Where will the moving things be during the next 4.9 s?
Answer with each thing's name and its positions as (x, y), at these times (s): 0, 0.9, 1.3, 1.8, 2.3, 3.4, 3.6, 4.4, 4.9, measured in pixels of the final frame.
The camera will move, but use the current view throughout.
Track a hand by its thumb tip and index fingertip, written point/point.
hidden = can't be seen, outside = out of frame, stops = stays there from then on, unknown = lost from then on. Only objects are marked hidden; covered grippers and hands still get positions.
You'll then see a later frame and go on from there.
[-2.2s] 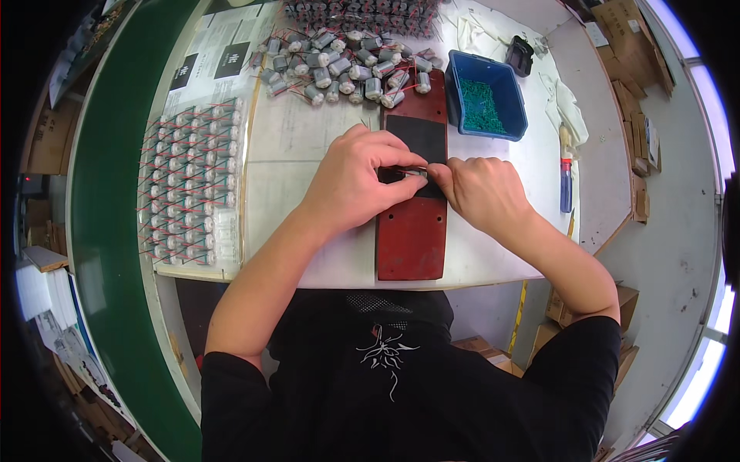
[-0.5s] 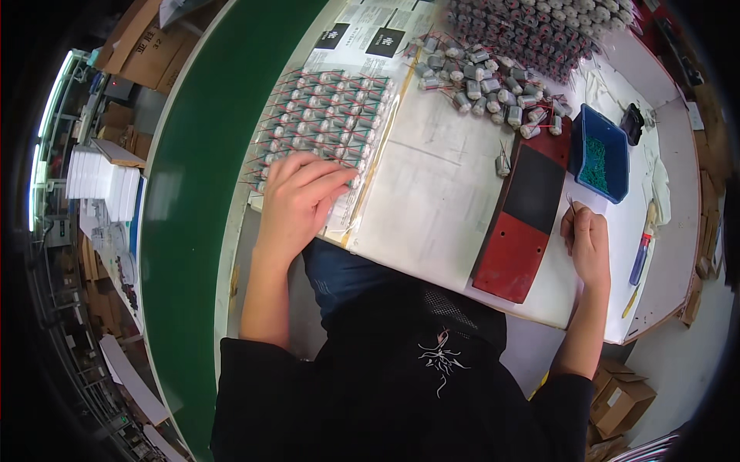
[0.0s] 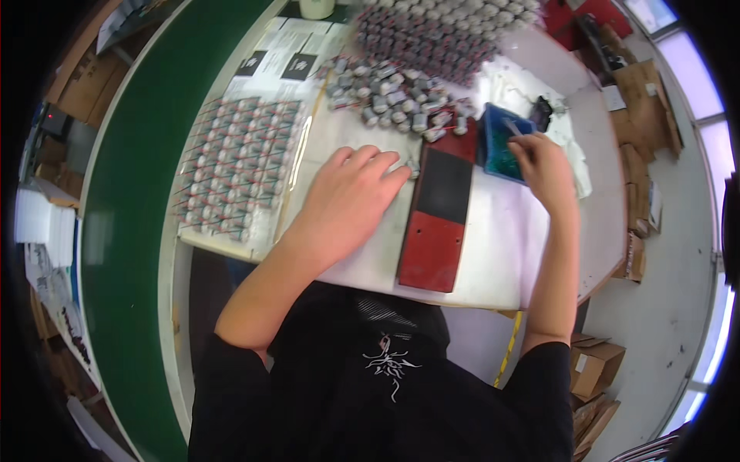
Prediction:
metal pry tool with dark handle: (516, 131) (546, 160) (503, 182) (501, 176) (499, 162) (498, 147) (499, 156) (499, 182) (488, 170)
small grey motor with wires: (412, 169) (442, 199) stops
left hand: (382, 189)/(403, 169) (451, 211)/(441, 184) (445, 204)/(442, 191) (437, 192)/(437, 183) (442, 202)/(442, 187) (432, 202)/(431, 193) (439, 204)/(436, 189) (436, 200)/(436, 190) (432, 207)/(436, 195)
right hand: (514, 148)/(515, 141) (501, 158)/(501, 153) (454, 189)/(453, 186) (449, 185)/(450, 179) (469, 175)/(468, 173) (474, 156)/(480, 152) (473, 159)/(474, 155) (446, 191)/(448, 186) (456, 188)/(458, 185)

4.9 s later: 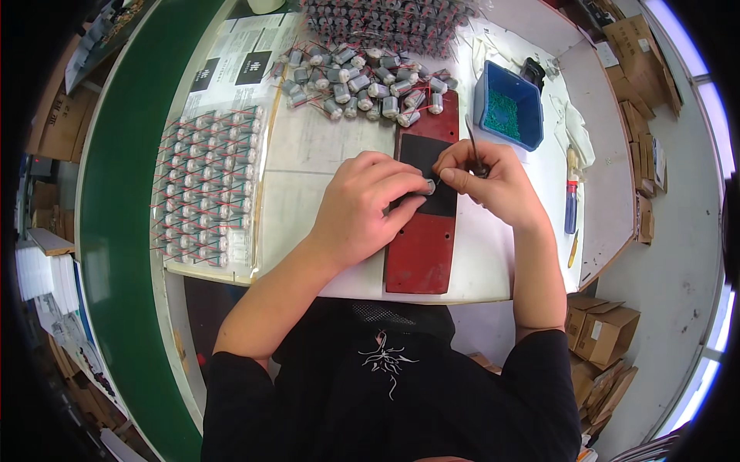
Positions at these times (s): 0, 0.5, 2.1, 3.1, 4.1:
metal pry tool with dark handle: (475, 151) (461, 158) (456, 164) (433, 181) (477, 158)
left hand: (415, 201)/(417, 188) (411, 199)/(414, 190) (426, 197)/(424, 179) (426, 195)/(425, 177) (428, 198)/(422, 172)
right hand: (441, 175)/(443, 172) (434, 184)/(436, 179) (453, 173)/(469, 185) (439, 182)/(465, 194) (439, 180)/(442, 174)

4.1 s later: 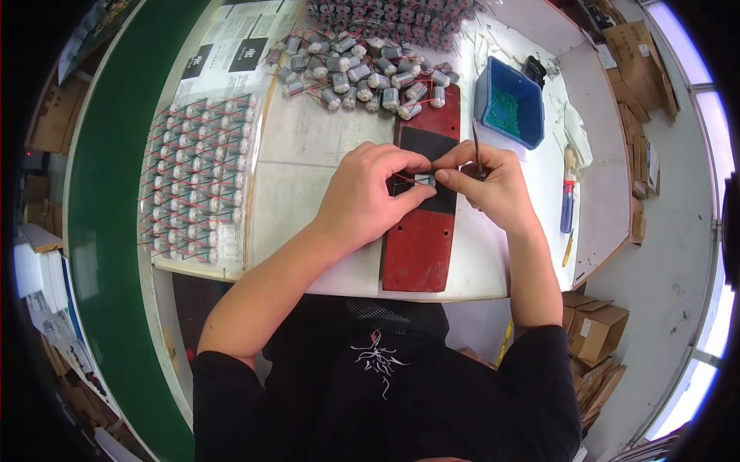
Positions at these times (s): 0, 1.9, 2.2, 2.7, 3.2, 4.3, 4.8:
metal pry tool with dark handle: (478, 155) (456, 154) (451, 152) (463, 152) (440, 179) (437, 180) (510, 157)
small grey motor with wires: (424, 180) (424, 188) (425, 188) (421, 183) (424, 183) (427, 182) (407, 212)
left hand: (427, 194)/(421, 166) (421, 196)/(412, 183) (422, 196)/(413, 182) (422, 192)/(423, 172) (425, 193)/(423, 174) (427, 191)/(426, 172) (397, 224)/(398, 204)
right hand: (439, 175)/(441, 170) (432, 181)/(436, 178) (432, 179)/(436, 177) (437, 173)/(448, 174) (447, 179)/(465, 186) (438, 184)/(467, 195) (516, 146)/(493, 184)

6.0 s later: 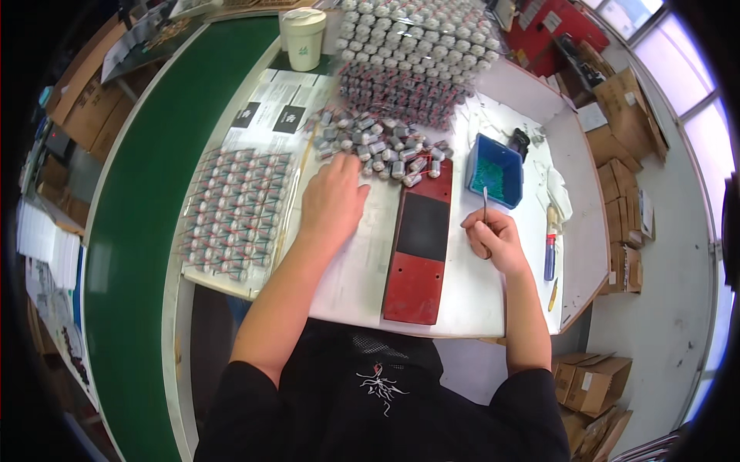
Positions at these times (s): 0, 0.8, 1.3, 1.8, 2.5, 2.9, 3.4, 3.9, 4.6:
metal pry tool with dark handle: (486, 210) (488, 163) (500, 169) (522, 184) (467, 233) (473, 234) (459, 220) (450, 223) (460, 217)
small grey motor with wires: hidden (377, 207) (380, 213) (425, 245) stops
left hand: (365, 191)/(360, 169) (378, 208)/(376, 197) (377, 223)/(382, 205) (418, 257)/(430, 240) (416, 241)/(412, 236) (421, 243)/(421, 241) (412, 253)/(412, 243) (414, 253)/(413, 244) (413, 239)/(413, 232)
right hand: (478, 216)/(469, 225) (493, 185)/(491, 179) (497, 180)/(501, 178) (496, 181)/(495, 177) (427, 237)/(427, 232) (429, 234)/(430, 226) (435, 241)/(434, 237) (432, 246)/(433, 240) (428, 232)/(428, 230)

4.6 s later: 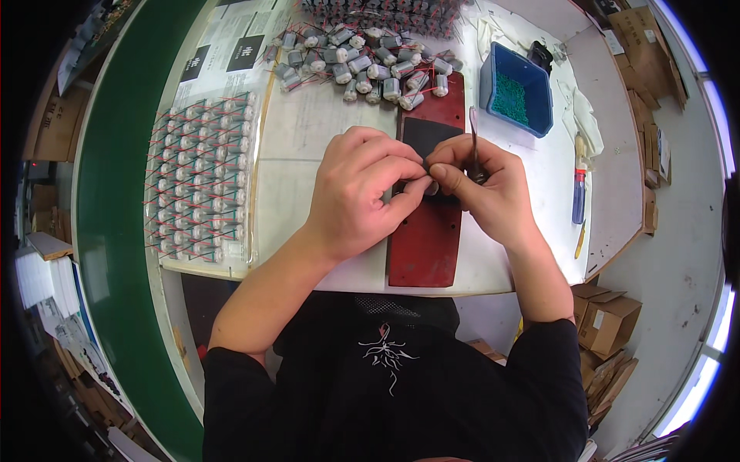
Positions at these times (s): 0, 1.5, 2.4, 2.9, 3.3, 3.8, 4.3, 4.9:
metal pry tool with dark handle: (475, 150) (446, 154) (442, 181) (438, 181) (482, 164) (462, 156) (453, 161) (454, 160)
left hand: (415, 182)/(414, 174) (423, 198)/(421, 166) (425, 196)/(427, 174) (428, 198)/(429, 177) (427, 196)/(427, 175) (428, 194)/(421, 155) (427, 197)/(419, 155) (427, 195)/(429, 165)
right hand: (434, 170)/(434, 168) (438, 182)/(444, 177) (453, 181)/(479, 196) (442, 186)/(481, 191) (448, 181)/(461, 186) (434, 181)/(439, 178) stops

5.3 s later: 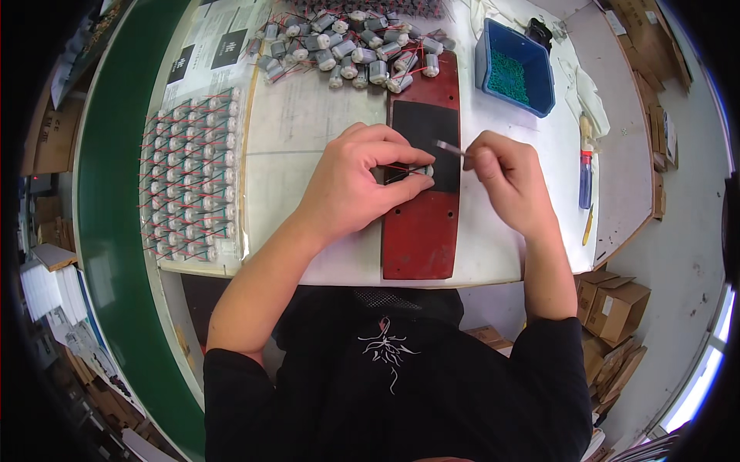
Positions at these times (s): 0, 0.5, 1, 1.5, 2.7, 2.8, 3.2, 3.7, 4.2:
metal pry tool with dark handle: (460, 152) (436, 167) (433, 168) (434, 164) (486, 164) (488, 166) (501, 172) (500, 125) (472, 136)
left hand: (419, 185)/(424, 162) (421, 184)/(424, 160) (422, 180)/(424, 158) (425, 181)/(423, 161) (422, 179)/(416, 142) (421, 178)/(415, 145) (416, 177)/(416, 167) (417, 180)/(415, 164) (411, 183)/(414, 170)
right hand: (449, 159)/(466, 166) (437, 168)/(474, 175) (443, 171)/(474, 178) (443, 167)/(474, 175) (438, 166)/(434, 153) (439, 166)/(434, 154) (440, 172)/(439, 160) (447, 149)/(448, 149) (435, 164)/(436, 161)

